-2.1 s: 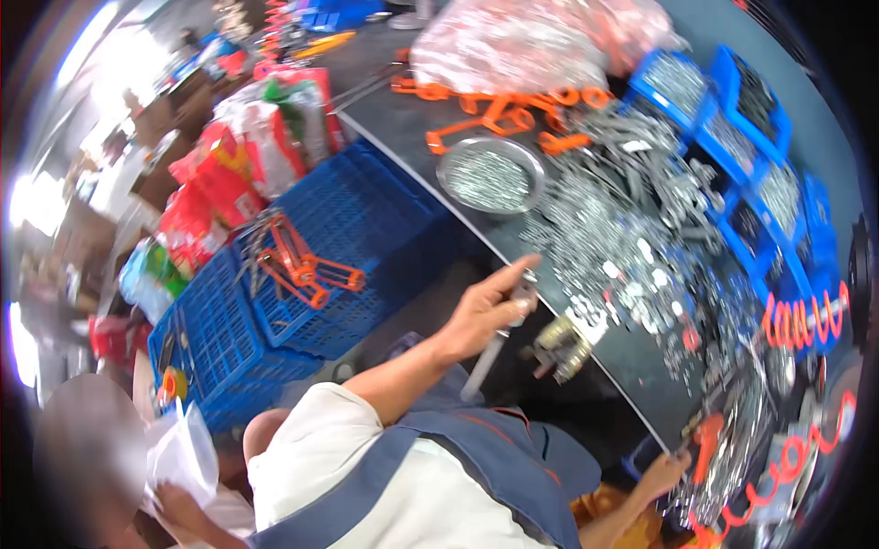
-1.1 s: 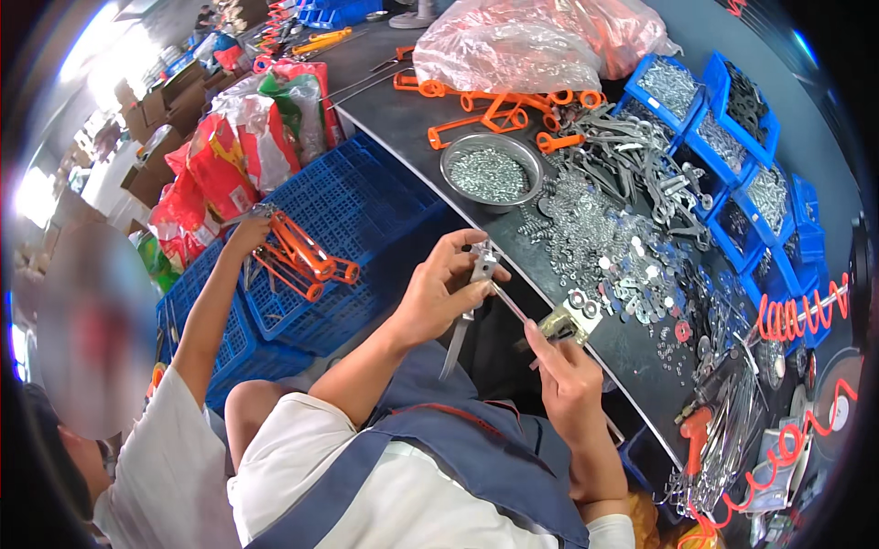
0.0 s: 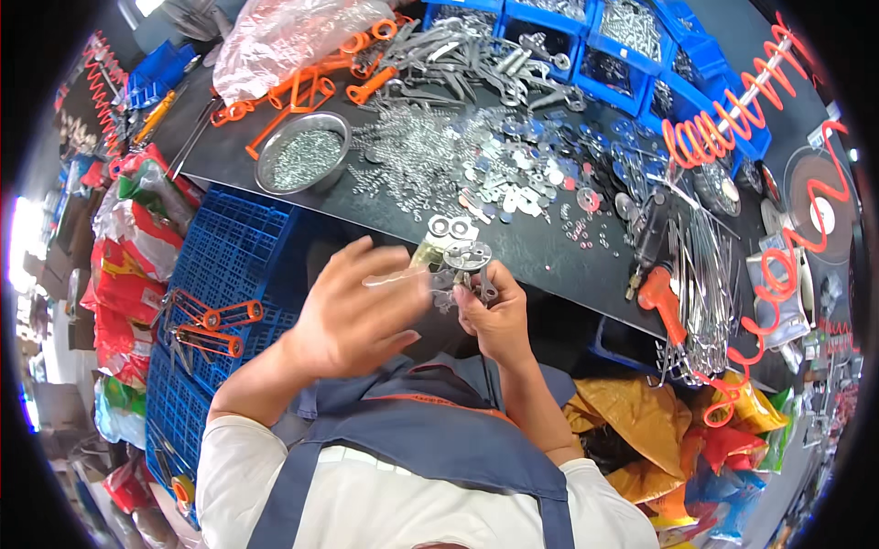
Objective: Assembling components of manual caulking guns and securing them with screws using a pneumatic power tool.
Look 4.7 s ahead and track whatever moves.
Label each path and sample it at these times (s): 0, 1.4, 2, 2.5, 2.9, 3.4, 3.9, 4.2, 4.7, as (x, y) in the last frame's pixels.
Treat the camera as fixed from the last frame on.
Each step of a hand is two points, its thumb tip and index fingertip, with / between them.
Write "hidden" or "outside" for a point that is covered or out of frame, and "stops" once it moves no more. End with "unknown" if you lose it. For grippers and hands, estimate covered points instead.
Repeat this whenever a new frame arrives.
grey metal caulking gun handle: (456, 270) (421, 293) (445, 289) (440, 315) (443, 325) (427, 325) (452, 318) (458, 314) (455, 322)
steel push rod: (483, 364) (457, 359) (475, 355) (482, 359) (487, 361) (471, 352) (489, 362) stops
left hand: (410, 329)/(426, 290) (448, 303)/(461, 297) (474, 309)/(474, 279) (464, 336)/(470, 313) (466, 341)/(463, 333) (452, 330)/(461, 321) (478, 326)/(481, 319) stops
right hand: (453, 290)/(463, 290) (543, 229)/(535, 222) (503, 292)/(493, 283) (481, 319)/(470, 295) (479, 338)/(471, 323) (511, 171)/(516, 164) (564, 187)/(568, 191) (514, 227)/(513, 210) (484, 289)/(478, 271)

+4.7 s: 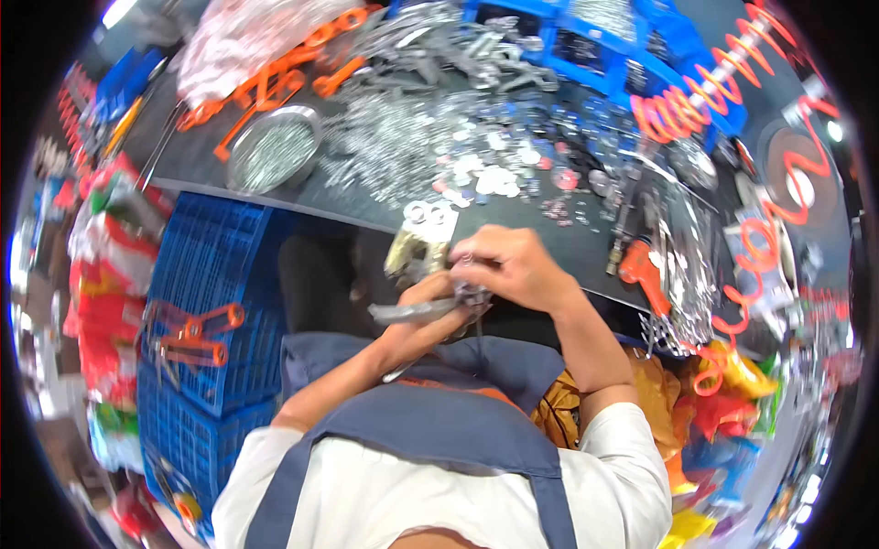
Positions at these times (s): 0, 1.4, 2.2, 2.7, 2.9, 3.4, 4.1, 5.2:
grey metal caulking gun handle: (434, 307) (392, 319) (414, 311) (408, 302) (408, 301) stops
orange caulking gun frame: (268, 82) (268, 82) (268, 82) (268, 82) (268, 82) (268, 82) (268, 82) (234, 79)
left hand: (463, 309)/(463, 296) (417, 294)/(420, 267) (437, 301)/(439, 261) (405, 281)/(402, 255) (411, 278)/(409, 262) (406, 279)/(408, 266) (366, 232)/(367, 221) (223, 114)/(224, 103)
right hand: (461, 272)/(453, 254) (541, 233)/(540, 223) (584, 183)/(586, 180) (443, 275)/(435, 258) (442, 280)/(434, 263) (447, 271)/(437, 255) (492, 249)/(479, 228) (505, 236)/(502, 223)

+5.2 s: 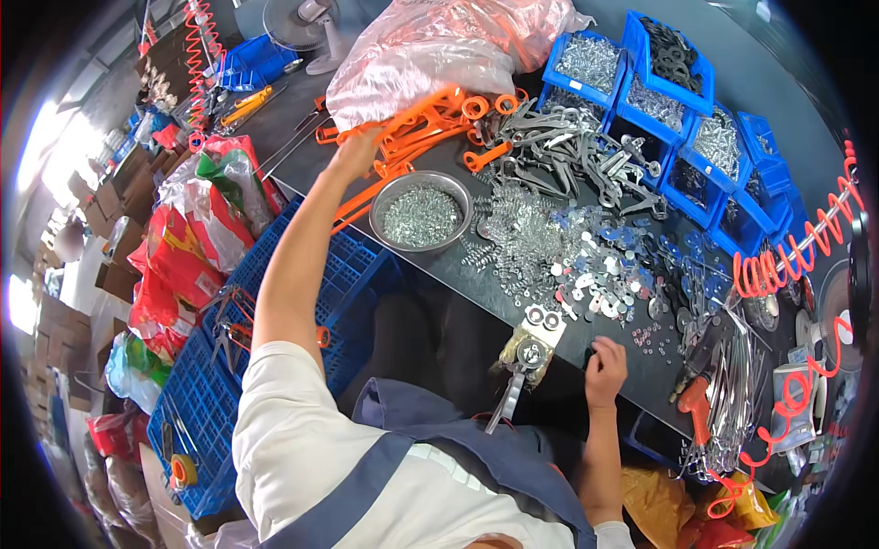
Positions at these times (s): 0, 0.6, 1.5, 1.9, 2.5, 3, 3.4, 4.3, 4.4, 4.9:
grey metal caulking gun handle: (516, 384) (514, 385) (496, 395) (499, 397) stops
orange caulking gun frame: (401, 118) (571, 281) (540, 306) (550, 303) (560, 304) (558, 308) (565, 298) (563, 290) stops
orange pneumatic screwdriver: (695, 401) (695, 401) (695, 401) (695, 401) (695, 401) (695, 401) (695, 401) (737, 397) (721, 398) (650, 417)
round metal plate: hidden hidden hidden hidden (550, 361) (533, 357) stops
left hand: (382, 147)/(383, 135) (526, 367)/(540, 320) (510, 375)/(531, 337) (519, 373)/(532, 332) (525, 373)/(525, 332) (516, 374)/(527, 347) (511, 373)/(533, 333) (427, 188)/(427, 193) (425, 187)/(428, 188) (417, 182)/(420, 189)
right hand: (601, 353)/(602, 342) (525, 286)/(561, 264) (638, 347)/(646, 341) (683, 317)/(683, 319) (569, 366)/(568, 353) (536, 388)/(533, 370) (577, 388)/(572, 369) (728, 408)/(729, 389) (712, 418)/(707, 394) (641, 440)/(624, 407)

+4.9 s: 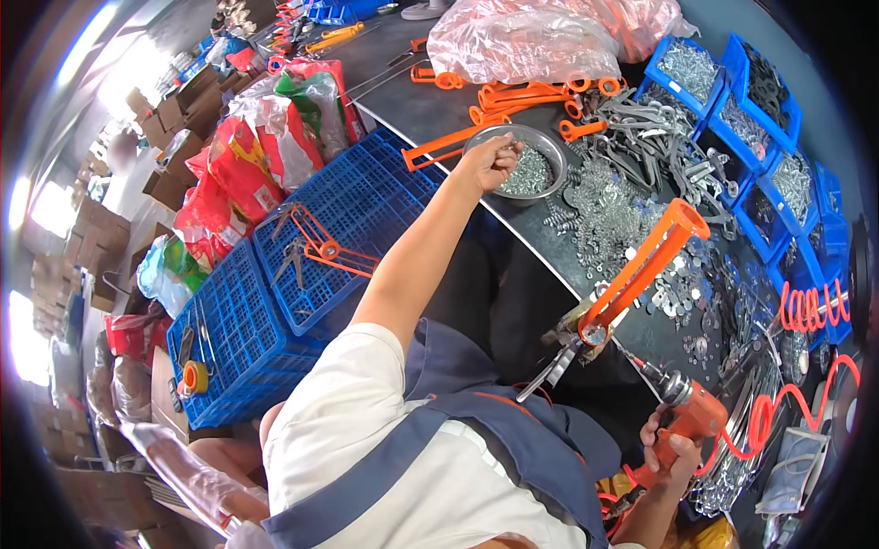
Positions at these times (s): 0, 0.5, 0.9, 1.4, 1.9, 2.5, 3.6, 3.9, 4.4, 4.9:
orange caulking gun frame: (643, 272) (643, 272) (643, 272) (643, 272) (636, 318) (641, 289) (644, 282) (644, 282) (644, 282) (653, 290)
orange pneumatic screwdriver: (691, 414) (671, 392) (664, 402) (669, 393) (654, 356) (646, 323) (650, 400) (640, 395) (648, 403) (650, 368)
left hand: (511, 134)/(512, 141) (564, 308)/(572, 309) (572, 318)/(573, 327) (570, 338)/(575, 329) (573, 351)/(584, 343) (573, 348)/(582, 340) (546, 311)/(544, 332) (548, 313)/(544, 341) (556, 318)/(553, 338) (580, 351)/(588, 314)
right hand: (677, 436)/(667, 400) (637, 414)/(638, 379) (628, 421)/(634, 388) (639, 409)/(647, 378) (644, 374)/(643, 361) (646, 359)/(646, 352) (618, 420)/(623, 386) (609, 416)/(614, 381) (619, 423)/(626, 387) (633, 389)/(637, 357)

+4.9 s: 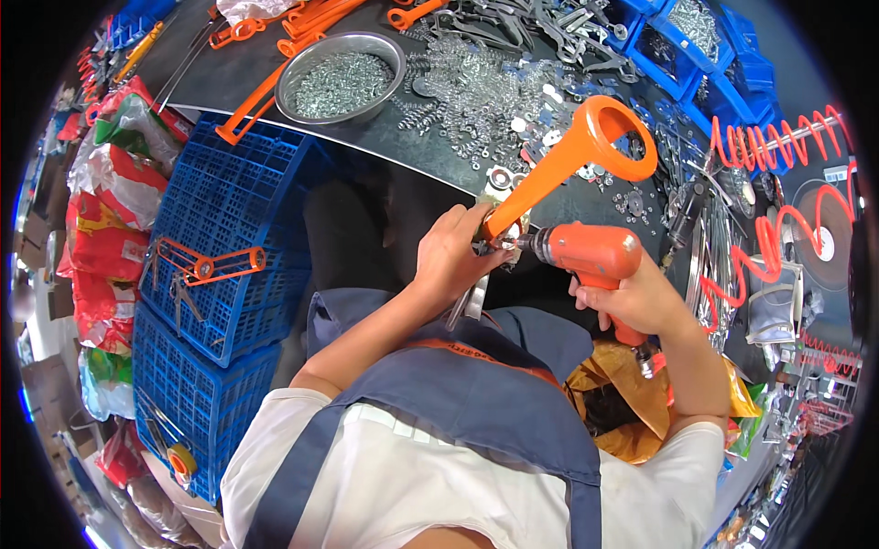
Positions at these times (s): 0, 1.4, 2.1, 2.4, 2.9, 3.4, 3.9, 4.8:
grey metal caulking gun handle: (477, 291) (482, 292) (497, 299) (443, 253) (473, 283) (464, 281) (462, 282) (513, 283)
steel push rod: hidden hidden (495, 280) (473, 243) (528, 207) (517, 186) (514, 189) (506, 208)
orange caulking gun frame: (566, 167) (539, 166) (378, 124) (310, 107) (553, 172) (544, 158) (541, 158) (544, 176)
orange pneumatic screwdriver: (591, 254) (694, 270) stops
round metal plate: hidden (510, 237) (481, 250) hidden hidden hidden hidden (532, 242)
left hand: (501, 256)/(494, 213) (516, 227)/(522, 197) (297, 210)/(445, 153) (266, 126)/(362, 107) (521, 226)/(521, 204) (521, 213)/(520, 204) (520, 212)/(521, 205) (522, 184)/(525, 164)
right hand: (580, 291)/(572, 249) (479, 262)/(461, 262) (481, 291)/(484, 282) (535, 264)/(504, 294) (534, 187)/(533, 177) (576, 170)/(588, 152) (572, 182)/(586, 160) (686, 208)/(698, 195)

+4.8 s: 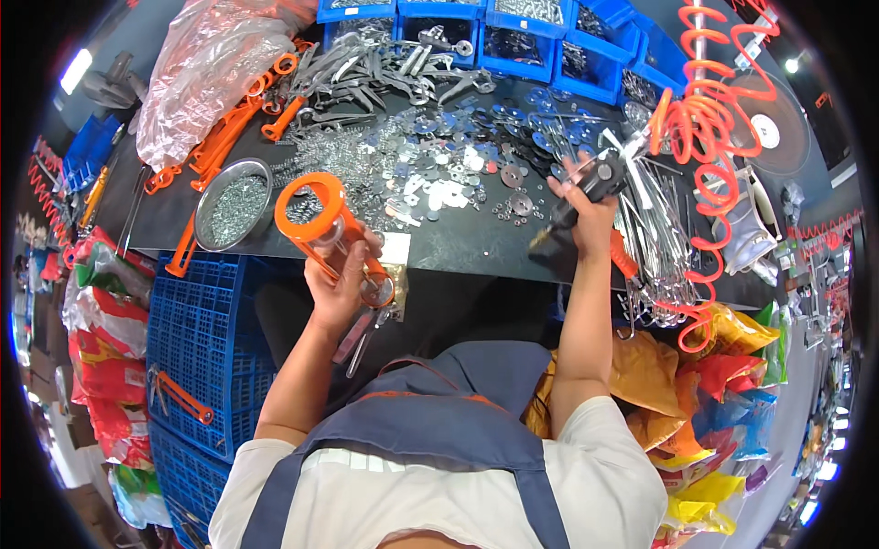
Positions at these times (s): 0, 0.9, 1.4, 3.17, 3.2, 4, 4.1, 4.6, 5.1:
grey metal caulking gun handle: (363, 329) (329, 343) (267, 349) (152, 377) (152, 377) (137, 368) (137, 368) (137, 368) hidden
orange caulking gun frame: (334, 239) (332, 215) (316, 219) (188, 321) (194, 338) (172, 379) (172, 379) (172, 379) hidden
black pneumatic driver: (591, 188) (618, 129) (257, 64) (535, 168) stops
grey metal caulking gun handle: hidden hidden hidden hidden hidden (382, 137) (361, 215) (317, 335) (352, 298)
left hand: (361, 244)/(361, 226) (371, 231)/(377, 226) (384, 233)/(386, 225) (186, 334)/(180, 321) (185, 344)/(179, 330) (294, 310)/(285, 280) (350, 293)/(331, 253) (347, 322)/(325, 275) (353, 296)/(340, 275)
right hand: (568, 181)/(578, 162) (597, 112)/(612, 86) (273, 106)/(269, 70) (375, 216)/(369, 207) (382, 190)/(377, 183) (405, 169)/(404, 180) (406, 240)/(410, 235) (412, 240)/(410, 230) (386, 271)/(383, 263)

